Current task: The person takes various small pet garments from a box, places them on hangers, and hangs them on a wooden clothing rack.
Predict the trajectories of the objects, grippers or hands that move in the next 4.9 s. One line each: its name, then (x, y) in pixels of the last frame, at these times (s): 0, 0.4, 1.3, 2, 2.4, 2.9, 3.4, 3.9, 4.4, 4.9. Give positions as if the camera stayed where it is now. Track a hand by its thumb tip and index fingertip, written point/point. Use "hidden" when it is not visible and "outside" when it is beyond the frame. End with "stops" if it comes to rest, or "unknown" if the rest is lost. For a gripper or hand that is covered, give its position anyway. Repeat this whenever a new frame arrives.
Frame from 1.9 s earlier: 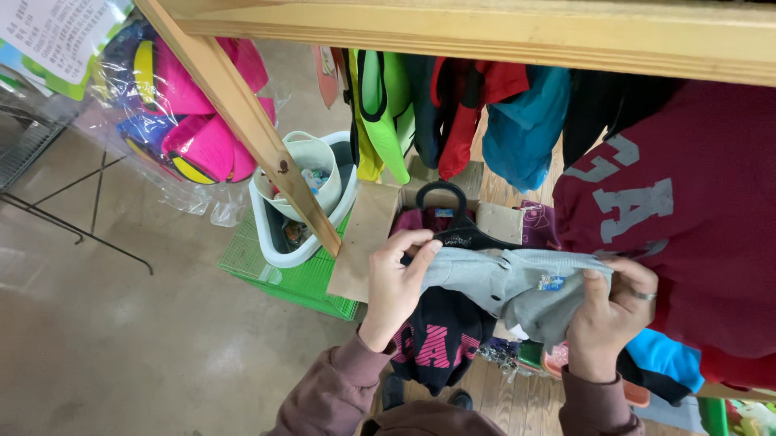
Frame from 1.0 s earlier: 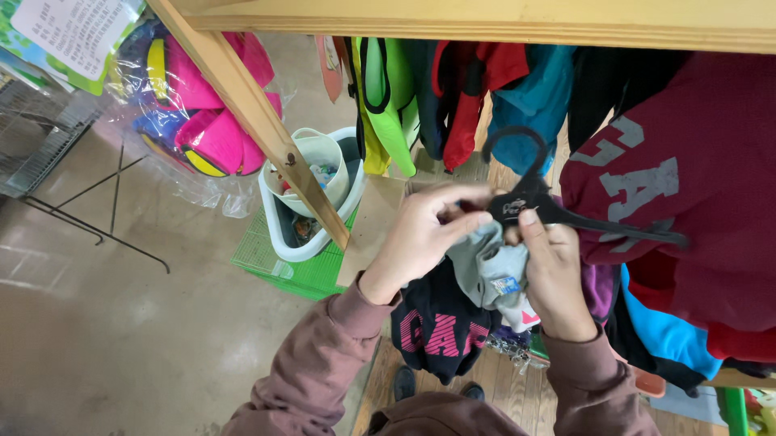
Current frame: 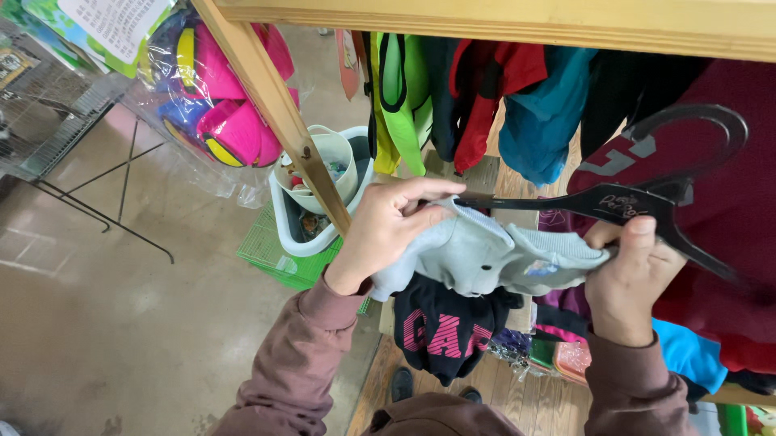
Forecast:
light grey pet garment: (473, 254) (458, 265) (430, 306) (415, 341) (454, 288) (444, 300) (457, 300) (452, 295) (449, 309) (449, 309)
black plastic hanger: (630, 203) (635, 203) (664, 345) (539, 369) (591, 368) (590, 332) (573, 291) (569, 277) (562, 261) (562, 261)
maroon GAP pet sweatshirt: (709, 182) (709, 182) (709, 182) (709, 182) (709, 182) (709, 182) (709, 182) (709, 182) (709, 182) (708, 208)
left hand: (449, 213)/(461, 191) (426, 211)/(434, 203) (417, 258)/(423, 264) (415, 309)/(430, 309) (451, 206)/(452, 207) (469, 297)/(471, 275) (456, 288)/(453, 286) (455, 296)/(454, 297) (516, 246)/(523, 246) (520, 264)/(527, 270)
right hand: (646, 214)/(592, 248) (663, 220)/(600, 274) (680, 343)/(659, 344) (539, 367)/(533, 357) (589, 395)/(588, 365) (590, 336)/(596, 351) (568, 304)/(569, 298) (575, 322)/(571, 299) (685, 360)/(681, 331) outside

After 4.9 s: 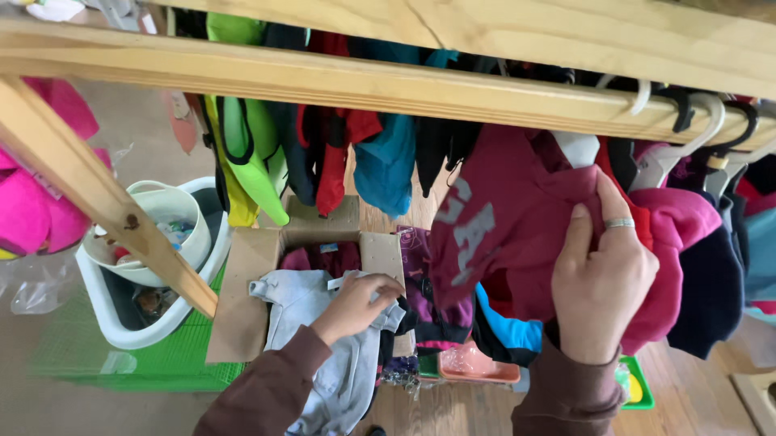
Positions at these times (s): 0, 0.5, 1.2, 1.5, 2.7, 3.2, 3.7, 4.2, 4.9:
maroon GAP pet sweatshirt: (521, 224) (515, 241) (524, 240) (538, 233) (380, 351) (374, 332) (378, 328) (393, 327) (386, 331)
white plastic hanger: (578, 148) (578, 148) (571, 147) (560, 134) (363, 302) (376, 277) (357, 277) (369, 285) (357, 292)
left hand: (398, 292)/(404, 296) (400, 257)/(409, 258) (553, 98)/(555, 87) (584, 80)/(575, 83) (356, 315)/(344, 318) (332, 297)/(340, 287) (355, 283)/(349, 278) (357, 291)/(353, 295) (353, 292)/(328, 318)
right hand: (586, 209)/(598, 176) (601, 207)/(607, 171) (599, 204)/(603, 169) (611, 178)/(606, 143) (396, 321)/(395, 323) (408, 292)/(399, 291) (421, 269)/(408, 260) (448, 279)/(438, 270) (456, 287)/(443, 272)

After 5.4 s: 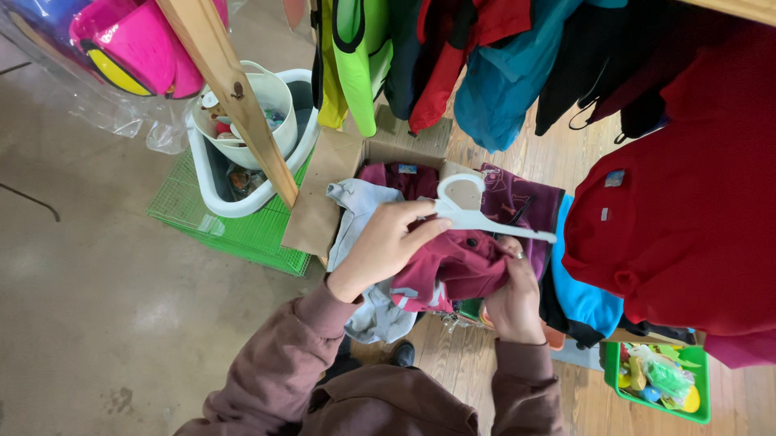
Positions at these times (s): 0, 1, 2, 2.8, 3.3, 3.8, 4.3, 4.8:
maroon GAP pet sweatshirt: (451, 269) (464, 263) (409, 296) (400, 248) stops
white plastic hanger: (463, 217) (551, 212) (577, 239) (529, 237) (465, 243) (509, 251) (513, 237) (511, 237)
left hand: (453, 222)/(423, 240) (435, 223)/(446, 217) (419, 231)/(436, 230) (432, 233)/(441, 232) (420, 246)/(428, 243) (454, 256)/(455, 235) (441, 287)/(447, 283) (466, 277)/(474, 273)
right hand: (510, 254)/(501, 244) (587, 217)/(552, 245) (590, 266)/(546, 238) (550, 255)/(519, 252) (507, 274)/(491, 263) (524, 294)/(516, 286) (500, 270)/(515, 254) (682, 346)/(706, 344)

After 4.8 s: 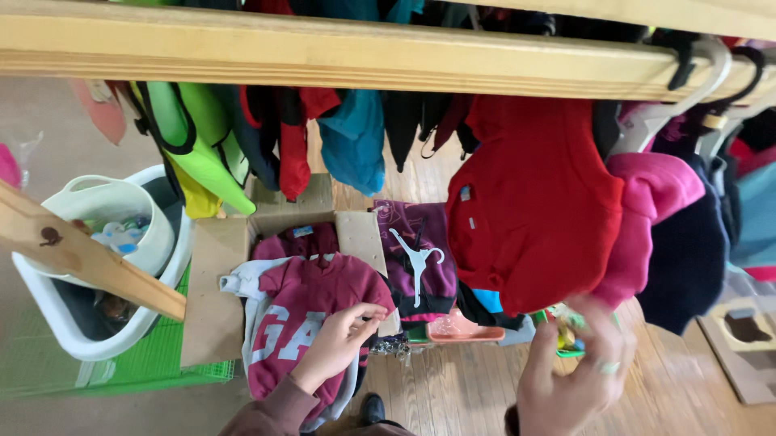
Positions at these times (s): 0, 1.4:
left hand: (380, 320)/(388, 311) (343, 310)/(353, 300)

